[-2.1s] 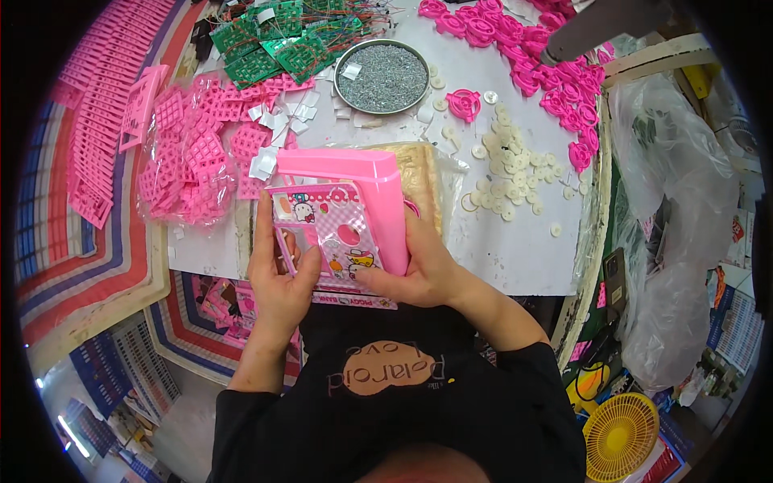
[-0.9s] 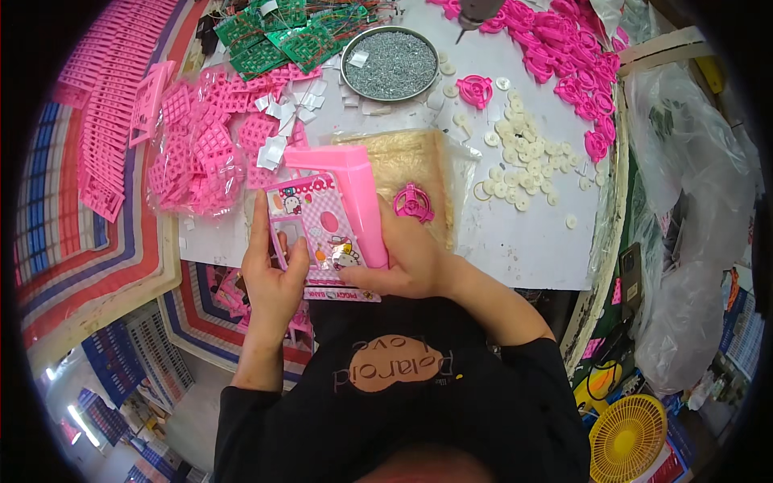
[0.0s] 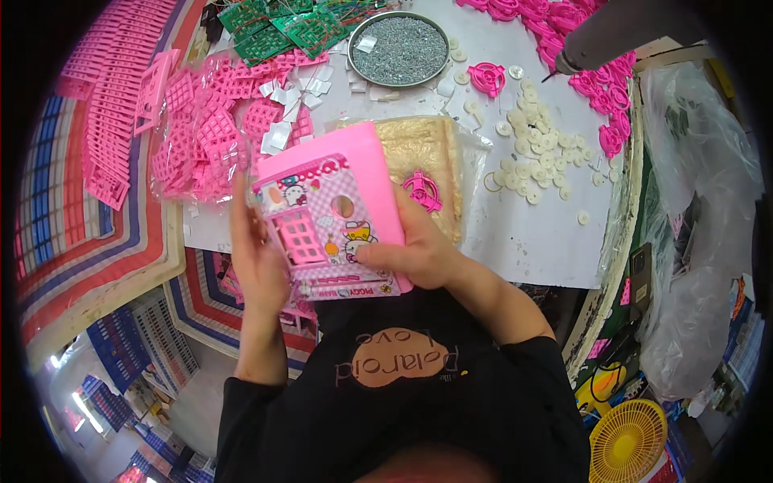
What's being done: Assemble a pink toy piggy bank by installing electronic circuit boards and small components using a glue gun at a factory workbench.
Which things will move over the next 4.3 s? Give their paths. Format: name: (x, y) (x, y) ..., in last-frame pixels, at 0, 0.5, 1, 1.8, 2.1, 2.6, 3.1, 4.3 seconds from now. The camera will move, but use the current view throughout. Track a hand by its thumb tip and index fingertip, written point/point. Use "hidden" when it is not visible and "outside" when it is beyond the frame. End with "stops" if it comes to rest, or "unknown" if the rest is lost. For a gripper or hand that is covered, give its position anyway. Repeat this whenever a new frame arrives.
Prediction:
pink plastic piggy bank panel: (332, 211) (336, 184) (347, 182) (359, 181) (375, 139) (395, 184) stops
Hello Kitty printed card: (326, 234) (332, 204) (343, 203) (360, 199) (374, 164) hidden hidden hidden
left hand: (278, 225)/(257, 184) (241, 167)/(277, 154) (247, 155)/(296, 150) (274, 137)/(311, 124) (284, 158)/(294, 124) (346, 259)/(364, 222) (396, 255)/(406, 203) (384, 231)/(391, 187)
right hand: (354, 264)/(339, 187) (390, 264)/(379, 189) (399, 256)/(392, 186) (414, 248)/(401, 176) (440, 194)/(426, 151) (445, 206)/(438, 163) (482, 132)/(481, 118) (427, 190)/(432, 182)

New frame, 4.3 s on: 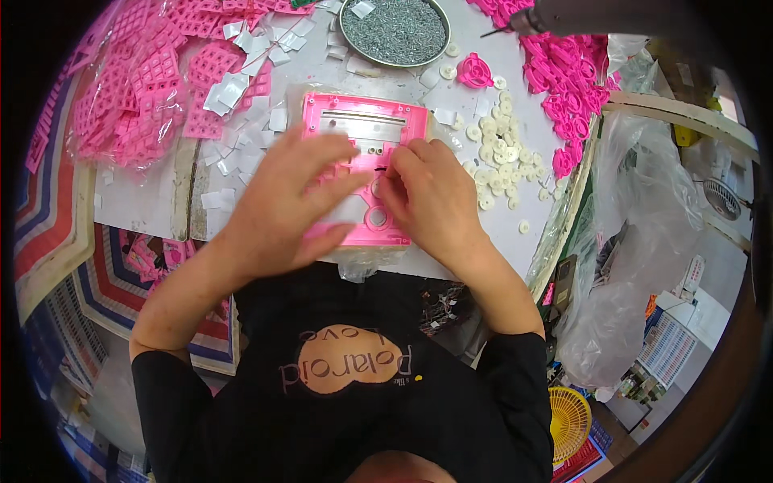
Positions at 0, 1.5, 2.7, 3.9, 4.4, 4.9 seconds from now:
gray electric screwdriver: (598, 14) (643, 190) (589, 255) (604, 256) (617, 278) (594, 288)
left hand: (342, 223)/(365, 176) (409, 92)/(409, 78) (362, 239)/(377, 200) (376, 206)/(389, 186) (371, 222)/(363, 216) (378, 253)/(386, 247)
right hand: (389, 182)/(397, 174) (557, 186)/(571, 82) (473, 248)/(494, 185) (485, 261)/(501, 181) (533, 313)/(554, 229) (512, 347)/(524, 296)

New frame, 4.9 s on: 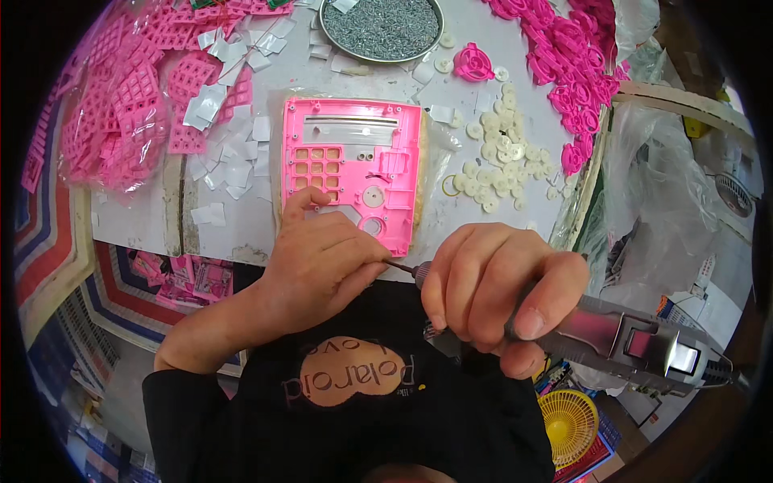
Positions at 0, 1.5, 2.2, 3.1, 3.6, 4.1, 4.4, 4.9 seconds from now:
gray electric screwdriver: (598, 332) (547, 250) (506, 264) (648, 18) stops
clear bag of pink keypads: (115, 118) (115, 118) (115, 118) (88, 111) (77, 115) (76, 136) (57, 147) (75, 134)
bunch of pink keypads: (197, 100) (197, 100) (197, 100) (197, 100) (197, 100) (190, 93) (253, 44) (206, 110)
left hand: (372, 265)/(378, 260) (341, 229)/(357, 207) (339, 221)/(349, 213) (200, 73)/(178, 47) (149, 122)/(146, 106) (123, 92)/(122, 91) (142, 111)/(142, 91) (206, 194)/(203, 169)
right hand: (503, 383)/(517, 335) (400, 240)/(418, 179) (358, 227)/(377, 203) (559, 175)/(604, 142) (291, 222)/(267, 205) (214, 117)/(190, 100) (259, 48)/(232, 36) (205, 110)/(195, 67)

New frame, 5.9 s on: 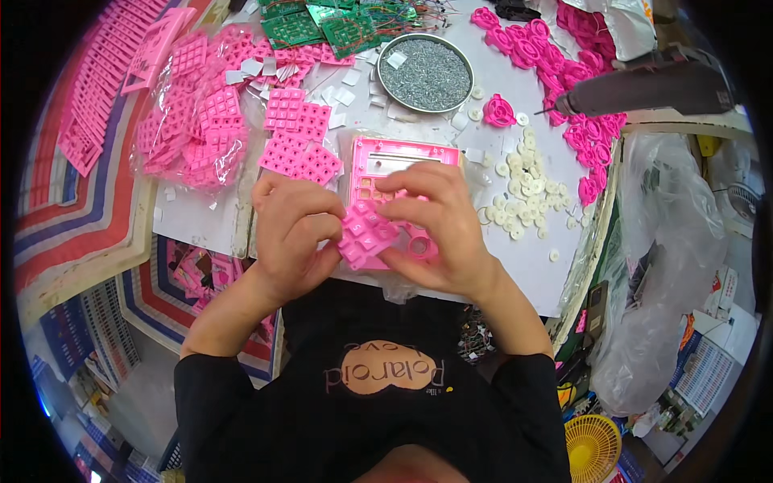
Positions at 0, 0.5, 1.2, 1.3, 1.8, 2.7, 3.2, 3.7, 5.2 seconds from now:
pink button keypad: (366, 234) (377, 208) hidden hidden hidden hidden (377, 199) stops
brown-backed circuit board with wires: hidden hidden hidden hidden outside (366, 211) (294, 190) (288, 189) (313, 199)
left hand: (345, 236)/(341, 229) (321, 243)/(313, 205) (250, 24)/(239, 24) (256, 6)/(244, 15) outside (350, 226)/(350, 180) (271, 193)/(304, 157) (260, 193)/(300, 184) (303, 211)/(324, 188)
right hand: (385, 248)/(382, 210) (384, 210)/(394, 191) (358, 281)/(370, 199) (360, 280)/(373, 199) (361, 277)/(368, 202) (375, 202)/(369, 195) (421, 172)/(399, 165) (381, 221)/(374, 204) (432, 256)/(444, 277)

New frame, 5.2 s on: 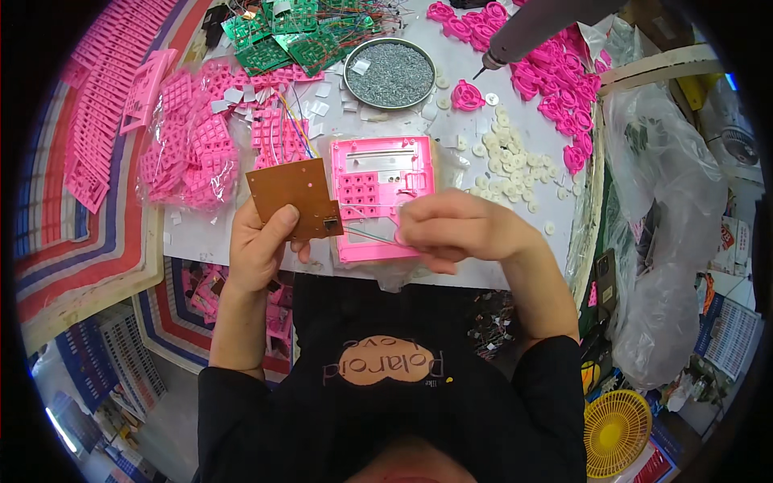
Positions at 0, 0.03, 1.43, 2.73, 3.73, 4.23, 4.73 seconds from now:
gray electric screwdriver: (543, 22) (543, 22) (543, 22) (543, 22) (518, 23) (493, 129) (522, 137)
brown-backed circuit board with wires: (295, 199) (295, 204) (375, 200) (364, 198) stops
left hand: (286, 210)/(304, 189) (290, 214)/(308, 194) (364, 310)/(363, 243) (372, 103)/(365, 98) (378, 198)/(379, 192) (386, 209)/(382, 196) (386, 73)/(380, 69)
right hand: (408, 234)/(425, 255) (425, 240)/(437, 257) (383, 185)/(379, 172) (364, 263)/(367, 206) (478, 59)/(446, 12) (435, 173)/(435, 124) (458, 157)/(456, 116)

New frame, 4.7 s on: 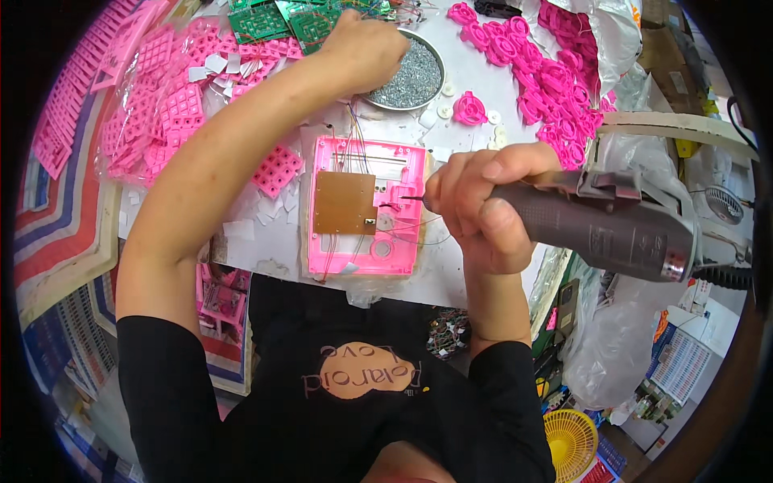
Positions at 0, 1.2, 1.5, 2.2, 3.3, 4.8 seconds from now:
gray electric screwdriver: (574, 223) (537, 208) (543, 263) (497, 234) (519, 278) (594, 88)
left hand: (389, 65)/(383, 60) (357, 242)/(337, 233) (361, 249)/(349, 234) (387, 72)/(380, 71) (338, 252)/(331, 235) (292, 225)/(286, 213)
right hand: (485, 208)/(490, 158) (380, 206)/(395, 169) (415, 294)/(417, 232) (364, 249)/(376, 207) (353, 308)/(362, 248) (382, 262)/(364, 246)

